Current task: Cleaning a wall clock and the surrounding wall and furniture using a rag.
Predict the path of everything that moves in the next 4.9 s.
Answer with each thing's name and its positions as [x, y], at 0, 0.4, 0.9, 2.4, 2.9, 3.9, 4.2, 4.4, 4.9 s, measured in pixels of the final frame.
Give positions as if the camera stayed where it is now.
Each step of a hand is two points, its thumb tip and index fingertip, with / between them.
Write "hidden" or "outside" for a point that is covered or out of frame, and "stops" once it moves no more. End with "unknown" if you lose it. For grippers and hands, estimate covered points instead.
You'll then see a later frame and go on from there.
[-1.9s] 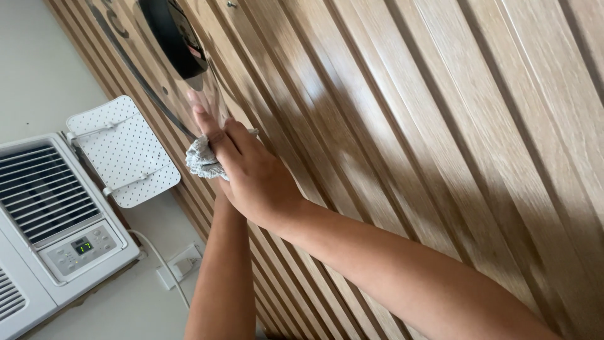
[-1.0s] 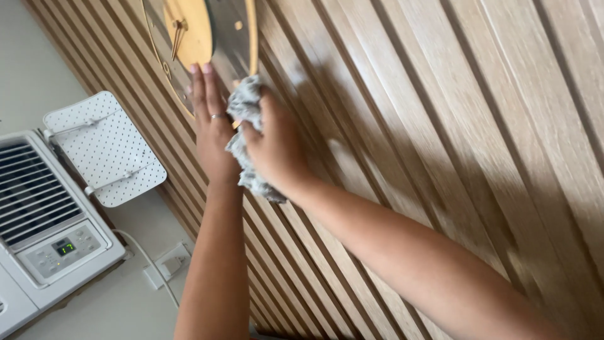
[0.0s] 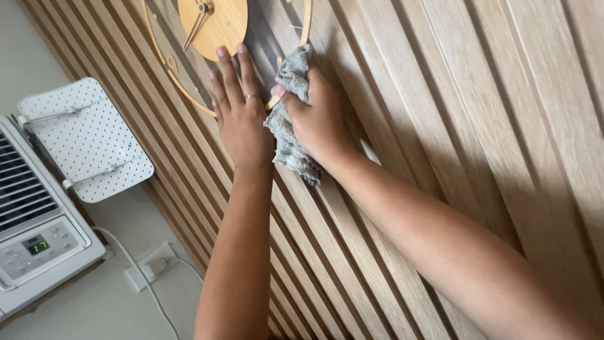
round wood and clear wall clock: [213, 14] [219, 32] [138, 22] [224, 11] outside [230, 37] [227, 52] [250, 55] [269, 69]
gray cleaning rag: [288, 118] [288, 110] [243, 121] [289, 117] [341, 111] [367, 91] [371, 88] [375, 86] [379, 87]
left hand: [257, 97]/[243, 51] [252, 99]/[240, 50] [175, 91]/[134, 63] [236, 87]/[223, 54] [296, 81]/[295, 42] [317, 98]/[326, 51] [302, 113]/[265, 86] [270, 103]/[263, 104] [275, 96]/[262, 93]
right hand: [280, 90]/[284, 71] [278, 88]/[286, 69] [248, 119]/[239, 102] [276, 103]/[302, 63] [341, 71]/[377, 36] [375, 50]/[381, 7] [367, 39]/[385, 5] [368, 39]/[373, 17] [375, 41]/[377, 26]

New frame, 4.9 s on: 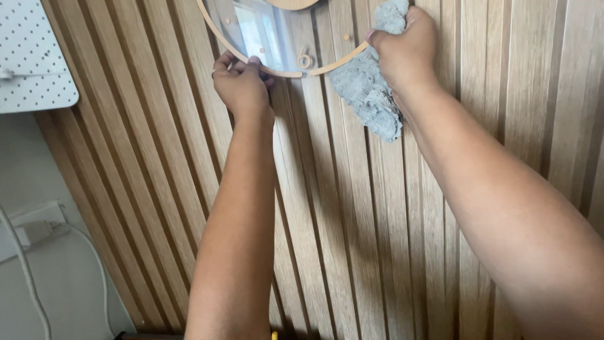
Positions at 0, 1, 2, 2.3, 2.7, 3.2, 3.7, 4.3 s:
round wood and clear wall clock: [294, 14] [291, 29] outside outside stops
gray cleaning rag: [367, 83] [373, 95] [386, 222] [393, 176] [465, 139] outside outside [537, 211]
left hand: [251, 60]/[233, 52] [255, 69]/[223, 58] [312, 205]/[294, 170] [318, 199]/[303, 160] [385, 203]/[385, 157] [487, 50]/outside [474, 45]/outside [491, 119]/[480, 70]
right hand: [376, 36]/[382, 21] [377, 45]/[397, 22] [367, 253]/[348, 235] [370, 211]/[339, 187] [445, 161]/[449, 113] outside outside [563, 211]/[590, 176]

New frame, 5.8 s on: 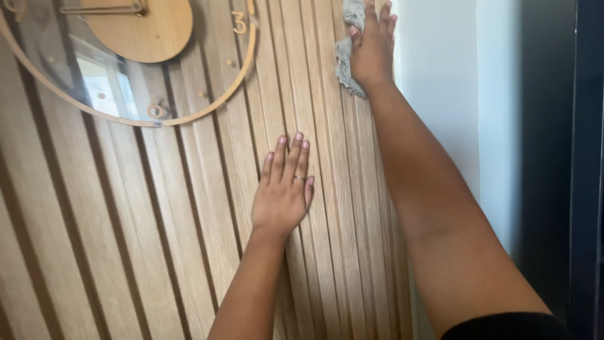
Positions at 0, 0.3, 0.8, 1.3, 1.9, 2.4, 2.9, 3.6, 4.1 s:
gray cleaning rag: [350, 49] [366, 96] outside [49, 285] outside hidden hidden outside outside
left hand: [312, 178]/[304, 142] [315, 180]/[309, 145] [318, 231]/[298, 194] outside outside outside outside outside outside
right hand: [359, 31]/[373, 5] [377, 99]/[382, 68] [361, 333]/[352, 299] [119, 337]/[96, 268] outside outside unknown

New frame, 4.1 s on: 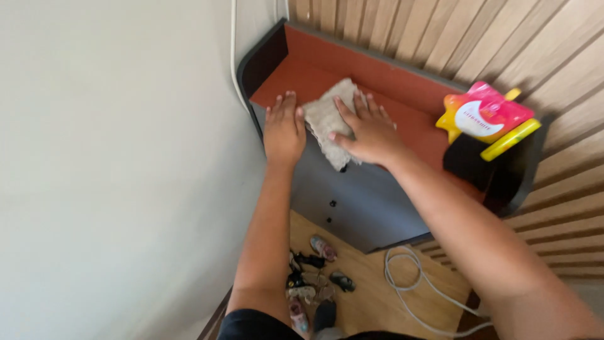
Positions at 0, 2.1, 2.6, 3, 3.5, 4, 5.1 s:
gray cleaning rag: [332, 123] [340, 134] [334, 139] [356, 150] [378, 243] [404, 225] [411, 226]
gray cabinet with orange top: [368, 161] [368, 161] [368, 161] [368, 161] [368, 161] [368, 161] [350, 166]
right hand: [334, 136]/[340, 100] [359, 148]/[348, 121] [354, 148]/[359, 133] [380, 164]/[369, 138] [382, 256]/[397, 237] [416, 209]/[460, 196] [444, 205]/[459, 195]

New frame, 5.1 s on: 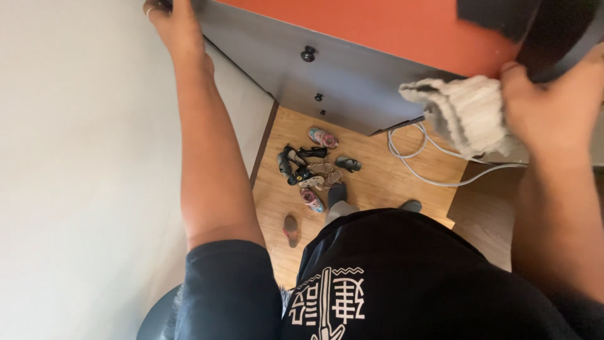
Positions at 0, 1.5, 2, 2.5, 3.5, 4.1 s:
gray cleaning rag: [462, 113] hidden hidden [487, 124] [462, 98] [466, 100]
gray cabinet with orange top: [349, 52] outside outside [339, 22] outside outside

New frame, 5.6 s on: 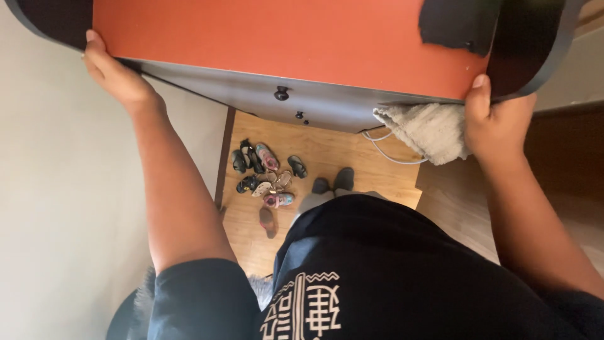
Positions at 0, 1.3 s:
gray cleaning rag: [429, 130] [510, 143]
gray cabinet with orange top: [288, 76] [323, 87]
left hand: [89, 42]/[108, 32] [115, 78]/[135, 72]
right hand: [483, 84]/[486, 73] [569, 89]/[547, 82]

